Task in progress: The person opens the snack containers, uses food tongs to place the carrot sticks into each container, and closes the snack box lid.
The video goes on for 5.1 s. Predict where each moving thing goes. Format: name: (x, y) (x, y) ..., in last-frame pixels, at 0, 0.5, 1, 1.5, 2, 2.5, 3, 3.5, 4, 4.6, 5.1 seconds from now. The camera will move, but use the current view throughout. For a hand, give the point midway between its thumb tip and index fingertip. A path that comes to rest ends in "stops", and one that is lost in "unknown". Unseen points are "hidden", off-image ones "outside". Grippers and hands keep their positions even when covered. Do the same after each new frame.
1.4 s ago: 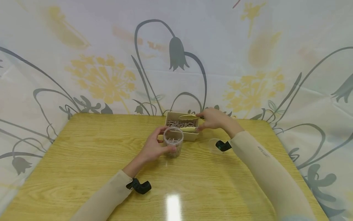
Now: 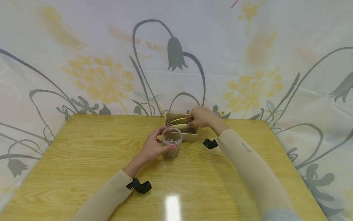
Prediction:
yellow-tipped metal food tongs: (189, 122) (191, 121) (197, 116) (200, 114) (199, 121) (198, 126) (196, 127) (196, 127) (196, 127) (202, 120) (203, 122)
bunch of brownish snack sticks: hidden hidden (178, 118) (178, 114) (173, 121) (170, 128) (169, 130) (169, 131) (170, 132) (172, 136) hidden
right hand: (187, 124) (191, 122) (196, 117) (200, 115) (199, 121) (197, 127) (196, 128) (195, 129) (195, 128) (202, 119) (203, 121)

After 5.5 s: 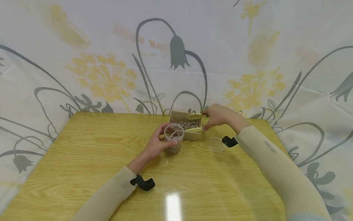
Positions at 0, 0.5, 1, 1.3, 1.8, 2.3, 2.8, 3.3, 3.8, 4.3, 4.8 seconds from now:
yellow-tipped metal food tongs: (202, 122) (202, 121) (198, 122) (198, 121) (200, 121) (203, 116) (199, 120) (197, 126) (199, 127) (208, 122) (231, 129)
bunch of brownish snack sticks: hidden hidden hidden hidden hidden (183, 120) (175, 121) (173, 129) (173, 132) (174, 134) hidden
right hand: (203, 122) (202, 121) (199, 123) (198, 124) (200, 122) (203, 117) (199, 120) (196, 127) (198, 128) (207, 121) (231, 129)

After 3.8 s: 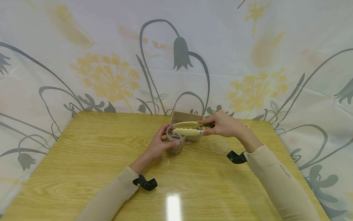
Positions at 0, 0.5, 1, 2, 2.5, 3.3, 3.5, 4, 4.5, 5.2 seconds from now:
yellow-tipped metal food tongs: (201, 128) (211, 123) (233, 131) (244, 143) (247, 144) (248, 143) stops
clear round jar lid: (218, 145) (218, 145) (218, 145) (218, 145) (218, 145) (218, 145) (218, 145) (218, 145) (219, 146) (219, 135)
right hand: (200, 129) (209, 122) (233, 130) (251, 132) (264, 124) (227, 137) (225, 139) (222, 142) (219, 143) (218, 134)

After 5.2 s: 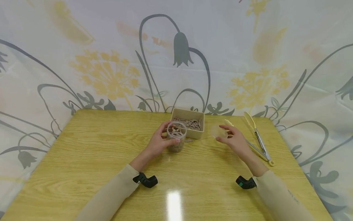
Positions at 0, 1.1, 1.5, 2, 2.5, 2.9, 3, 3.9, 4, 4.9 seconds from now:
clear plastic jar: (176, 137) (176, 137) (176, 137) (175, 137) (175, 138) (174, 143) stops
clear round jar lid: (220, 132) (184, 127) (179, 127) (178, 128) (179, 127) (181, 132) (182, 133) stops
left hand: (178, 130) (178, 132) (178, 132) (178, 132) (179, 132) (180, 136) (180, 137) (181, 138) stops
right hand: (218, 131) (184, 129) (179, 130) (178, 130) (180, 129) (181, 132) (179, 133) (181, 136) (180, 136) (182, 133)

